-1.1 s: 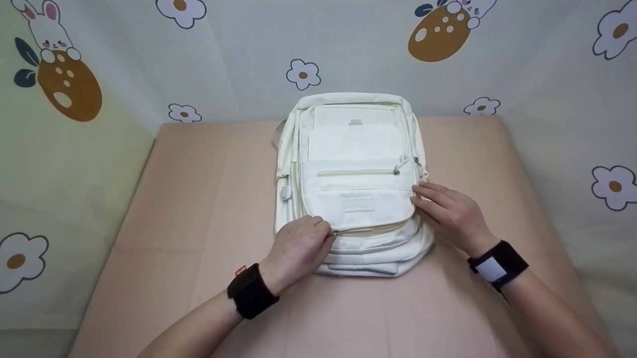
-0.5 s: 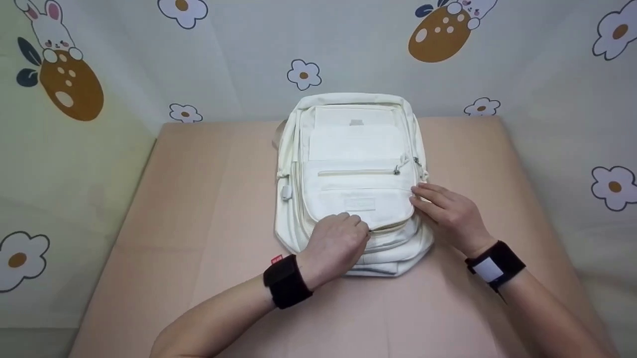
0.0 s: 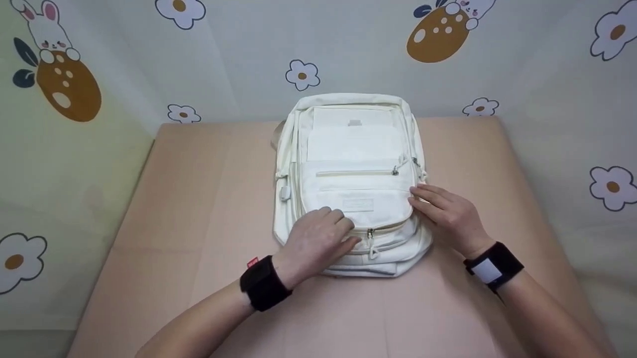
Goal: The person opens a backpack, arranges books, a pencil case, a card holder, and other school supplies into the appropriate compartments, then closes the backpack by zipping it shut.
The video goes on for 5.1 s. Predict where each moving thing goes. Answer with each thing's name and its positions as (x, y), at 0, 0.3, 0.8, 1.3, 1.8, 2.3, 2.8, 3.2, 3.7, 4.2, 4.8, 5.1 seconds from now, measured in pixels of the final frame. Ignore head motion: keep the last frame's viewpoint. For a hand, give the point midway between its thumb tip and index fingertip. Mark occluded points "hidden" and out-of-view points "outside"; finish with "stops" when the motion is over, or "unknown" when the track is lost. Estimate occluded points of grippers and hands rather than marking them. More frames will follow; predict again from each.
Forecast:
left hand: (349, 237) (325, 227) (323, 230) (323, 230) (323, 231) (323, 230) (357, 229) (357, 226) (353, 226) (359, 227) (387, 222) (387, 222)
right hand: (410, 207) (410, 208) (409, 209) (368, 247) (376, 239) (408, 234) (405, 234) (404, 234) (422, 218) (420, 211) (420, 210) (421, 204)

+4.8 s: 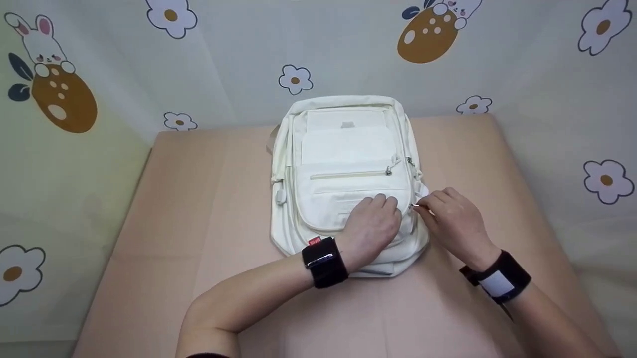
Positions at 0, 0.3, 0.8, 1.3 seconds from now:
right hand: (415, 210) (416, 204) (412, 176) (407, 165)

